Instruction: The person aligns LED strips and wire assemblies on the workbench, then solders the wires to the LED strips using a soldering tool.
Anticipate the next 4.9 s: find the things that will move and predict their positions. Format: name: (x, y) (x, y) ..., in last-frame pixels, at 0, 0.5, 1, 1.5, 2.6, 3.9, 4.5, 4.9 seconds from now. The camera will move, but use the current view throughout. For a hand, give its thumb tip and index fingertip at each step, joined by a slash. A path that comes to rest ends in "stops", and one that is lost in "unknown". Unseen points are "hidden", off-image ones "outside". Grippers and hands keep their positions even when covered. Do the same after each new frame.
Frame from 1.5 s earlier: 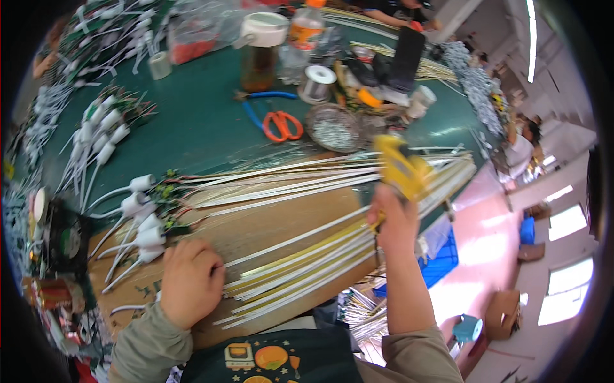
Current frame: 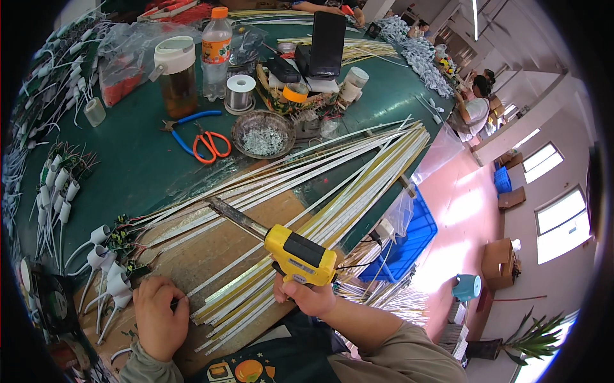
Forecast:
yellow soldering gun: (291, 252) (316, 250) (322, 251) (326, 247) (330, 240) (327, 247) stops
black square fan: (48, 304) (48, 304) (48, 304) (48, 304) (60, 312) stops
white socket with cable and circuit board: hidden (145, 334) (146, 328) (148, 322) (104, 228) stops
long white LED strip: (283, 228) (283, 228) (283, 228) (267, 237) (239, 185) (239, 185) (239, 185) hidden
left hand: (183, 302)/(179, 302) (188, 299)/(184, 295) (185, 311)/(178, 298) (149, 331)/(137, 311) (52, 327)/(38, 307) (188, 301)/(188, 289) (194, 302)/(187, 295) (193, 300)/(185, 295)
right hand: (285, 288)/(276, 258) (303, 289)/(292, 253) (310, 286)/(295, 250) (314, 283)/(299, 247) (321, 271)/(305, 239) (316, 281)/(299, 245) stops

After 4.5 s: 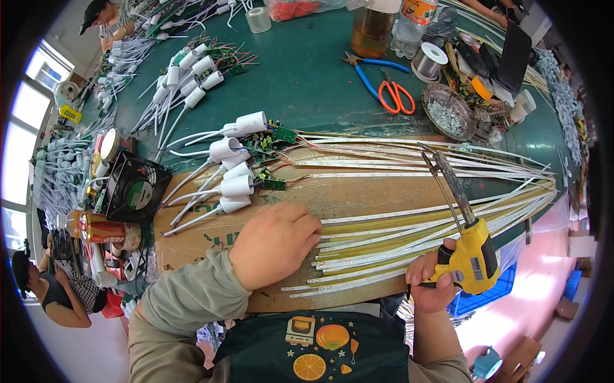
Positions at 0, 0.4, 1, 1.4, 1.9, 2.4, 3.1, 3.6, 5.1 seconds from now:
yellow soldering gun: (472, 249) (471, 251) (470, 251) (470, 251) (473, 250) (473, 250) (471, 246) (473, 247) (472, 264)
white socket with cable and circuit board: (195, 97) (195, 97) (195, 97) (195, 97) (195, 97) (195, 97) (191, 92) (223, 107) (239, 228)
bunch of white wired sockets: (186, 74) (186, 74) (186, 74) (186, 74) (186, 74) (186, 74) (186, 74) (186, 74) (203, 75)
long white LED strip: (427, 210) (427, 209) (424, 209) (424, 208) (421, 198) (425, 200) (419, 197) stops
left hand: (316, 240)/(313, 230) (316, 238)/(311, 229) (306, 231)/(319, 219) (316, 230)/(315, 224) (315, 215)/(311, 201) (315, 213)/(305, 225) (213, 98)/(204, 85) (223, 112)/(221, 89) (192, 50)/(187, 60)

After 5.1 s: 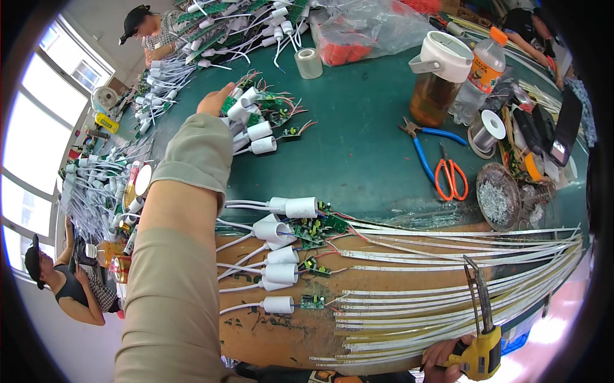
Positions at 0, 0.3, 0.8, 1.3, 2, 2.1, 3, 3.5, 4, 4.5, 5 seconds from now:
yellow soldering gun: (484, 349) (482, 342) (481, 339) (486, 339) (486, 341) (485, 341) (448, 357) (419, 355) (417, 347) (417, 344) (426, 342)
bunch of white wired sockets: (246, 115) (278, 120) (289, 136) (290, 150) (276, 156) stops
left hand: (234, 87)/(229, 94) (268, 89)/(255, 95) (243, 100)/(245, 86) (293, 136)/(308, 110) (328, 308)/(336, 302) (326, 305)/(334, 301) (324, 298)/(335, 289) (325, 301)/(333, 292) stops
right hand: (454, 357)/(462, 325) (452, 365)/(464, 326) (454, 363)/(465, 322) (456, 360)/(466, 321) (458, 362)/(467, 323) (457, 362)/(467, 324) outside/(424, 354) (394, 380)/(393, 372) (388, 378)/(396, 354) (390, 376)/(394, 354) (402, 372)/(405, 342)

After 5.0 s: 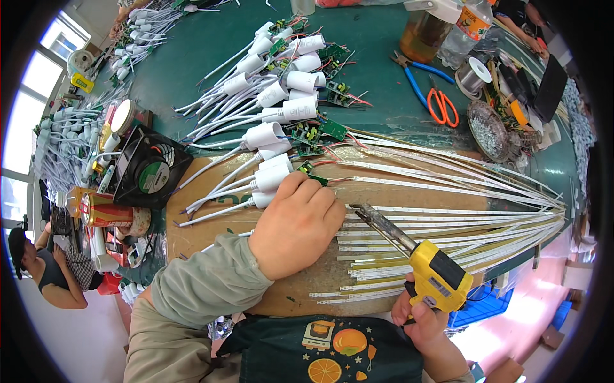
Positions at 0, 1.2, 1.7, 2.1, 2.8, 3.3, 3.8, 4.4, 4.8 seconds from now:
yellow soldering gun: (435, 270) (432, 268) (430, 269) (429, 268) (434, 268) (446, 270) (446, 266) (439, 268) (439, 269)
right hand: (415, 306)/(411, 274) (414, 303)/(410, 274) (410, 305)/(408, 274) (410, 304)/(406, 276) (416, 304)/(411, 273) (425, 303)/(419, 273) (427, 301)/(420, 269) (422, 303)/(419, 271) (421, 305)/(417, 272)

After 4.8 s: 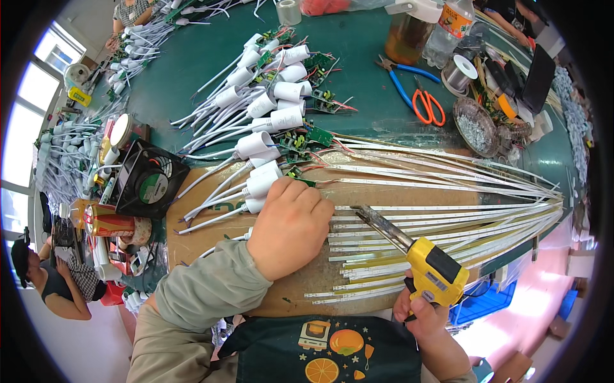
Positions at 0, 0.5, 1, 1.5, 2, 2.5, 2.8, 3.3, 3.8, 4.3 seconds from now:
yellow soldering gun: (432, 266) (431, 267) (431, 267) (430, 267) (432, 268) (426, 266) (424, 265) (439, 262) (452, 254) (454, 255)
left hand: (318, 218)/(327, 210) (320, 211)/(330, 205) (314, 216)/(327, 201) (326, 213)/(330, 208) (327, 211)/(328, 207) (329, 211)/(331, 205) (329, 212)/(331, 206) (330, 211)/(331, 206) (328, 222)/(330, 213) (137, 172)/(126, 154)
right hand: (415, 302)/(411, 270) (412, 301)/(410, 272) (414, 300)/(410, 271) (413, 299)/(409, 271) (414, 300)/(411, 272) (406, 302)/(403, 275) (406, 300)/(403, 279) (419, 300)/(414, 267) (434, 287)/(427, 255) (436, 289)/(426, 256)

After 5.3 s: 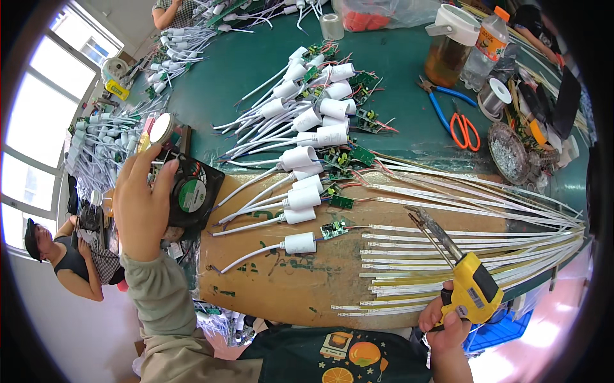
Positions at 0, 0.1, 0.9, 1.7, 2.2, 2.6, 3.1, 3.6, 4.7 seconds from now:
yellow soldering gun: (473, 282) (474, 282) (439, 275) (470, 285) (469, 285) (469, 286) (465, 292) (440, 303) (447, 298)
white socket with cable and circuit board: (307, 120) (307, 120) (320, 80) (312, 193) (295, 219) stops
left hand: (174, 165)/(165, 151) (189, 153)/(178, 137) (308, 90)/(317, 73) (363, 226)/(370, 217) (348, 247)/(365, 238) (345, 246)/(360, 235) (343, 248)/(358, 234) (348, 249)/(356, 235) (350, 248)/(356, 235)
right hand: (451, 315)/(446, 281) (451, 315)/(447, 281) (421, 306)/(421, 291) (442, 314)/(445, 283) (442, 318)/(443, 282) (446, 318)/(446, 283) (442, 325)/(442, 289) (414, 336)/(417, 307) (423, 334)/(427, 299)

